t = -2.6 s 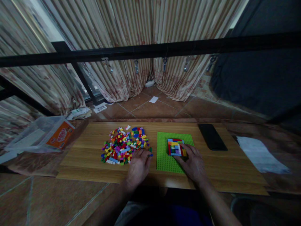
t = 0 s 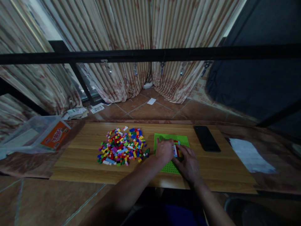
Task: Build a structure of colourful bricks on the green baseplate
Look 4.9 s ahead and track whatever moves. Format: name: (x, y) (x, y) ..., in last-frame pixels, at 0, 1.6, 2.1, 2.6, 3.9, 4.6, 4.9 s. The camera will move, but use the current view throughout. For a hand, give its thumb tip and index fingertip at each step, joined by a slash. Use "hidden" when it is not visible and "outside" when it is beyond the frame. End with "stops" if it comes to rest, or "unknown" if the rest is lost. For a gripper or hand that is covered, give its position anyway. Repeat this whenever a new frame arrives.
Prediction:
small pink brick: hidden hidden hidden (131, 151) (170, 144) stops
left hand: (172, 148)/(173, 147) (116, 160)/(116, 153) (124, 153)/(124, 152) (131, 155)/(133, 150) (170, 147)/(171, 147) stops

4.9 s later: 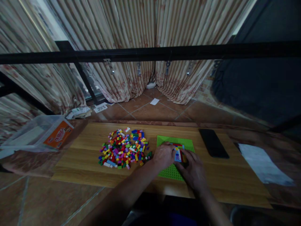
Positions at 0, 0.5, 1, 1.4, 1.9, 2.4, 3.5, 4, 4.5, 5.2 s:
small pink brick: (176, 149) (170, 146) hidden hidden hidden hidden hidden hidden hidden hidden
small red brick: hidden hidden hidden hidden (139, 136) (149, 144) (172, 154) stops
left hand: (175, 151)/(176, 152) (170, 150)/(171, 148) (132, 147)/(135, 146) (137, 137)/(141, 133) (138, 138)/(140, 138) (152, 145)/(155, 145) (173, 152)/(175, 154) (173, 153)/(175, 155) (174, 154)/(174, 157) (169, 154)/(172, 152)
right hand: (175, 161)/(180, 150) (175, 163)/(181, 151) (176, 163)/(181, 151) (176, 163)/(181, 151) (175, 162)/(181, 151) (176, 161)/(180, 150) (176, 161)/(180, 149) (176, 160)/(180, 149) (176, 160)/(180, 149) (178, 155)/(180, 148)

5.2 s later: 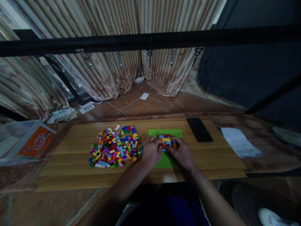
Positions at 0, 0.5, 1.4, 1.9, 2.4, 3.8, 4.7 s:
green baseplate with brick structure: (167, 149) (167, 149) (168, 148) (167, 146) (165, 143) stops
small lime brick: hidden hidden hidden hidden hidden (117, 145) (171, 146)
left hand: (161, 146)/(163, 144) (163, 147)/(165, 146) (117, 149)/(120, 147) (80, 155)/(81, 154) (79, 146)/(81, 144) (82, 146)/(84, 143) (83, 143)/(83, 142)
right hand: (168, 146)/(170, 139) (168, 146)/(170, 140) (159, 149)/(173, 135) (171, 150)/(165, 131) (173, 148)/(159, 131) (119, 147)/(117, 146) (173, 148)/(173, 146)

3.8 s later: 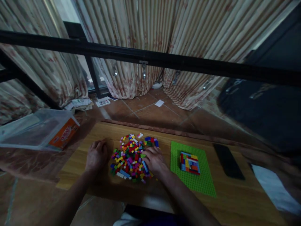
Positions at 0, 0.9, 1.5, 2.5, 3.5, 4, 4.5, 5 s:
small lime brick: (143, 156) (201, 174) (192, 165) (189, 163) stops
right hand: (143, 158)/(141, 156) (205, 178)/(201, 173) (193, 167)/(192, 164) (192, 168)/(188, 164) (196, 161)/(200, 155) (192, 162)/(198, 157) (200, 161)/(201, 156) (196, 161)/(199, 157)

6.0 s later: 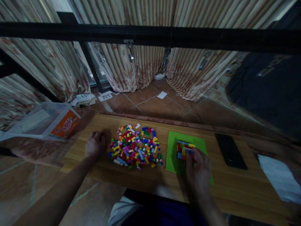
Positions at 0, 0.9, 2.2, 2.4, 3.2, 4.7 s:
small purple brick: hidden hidden hidden (136, 149) (151, 149) hidden
right hand: (188, 156)/(190, 148) (165, 161)/(164, 156) (129, 149)/(128, 150) (135, 149)/(133, 149) (152, 152)/(152, 149) (157, 149)/(154, 152)

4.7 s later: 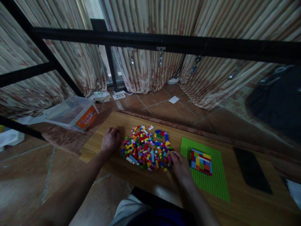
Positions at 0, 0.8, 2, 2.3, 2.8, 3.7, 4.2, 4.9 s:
small dark red brick: (169, 154) (172, 156) (206, 166) stops
right hand: (171, 152)/(167, 156) (171, 155)/(172, 155) (208, 168)/(206, 167) (208, 168)/(206, 167) (207, 167)/(206, 167) stops

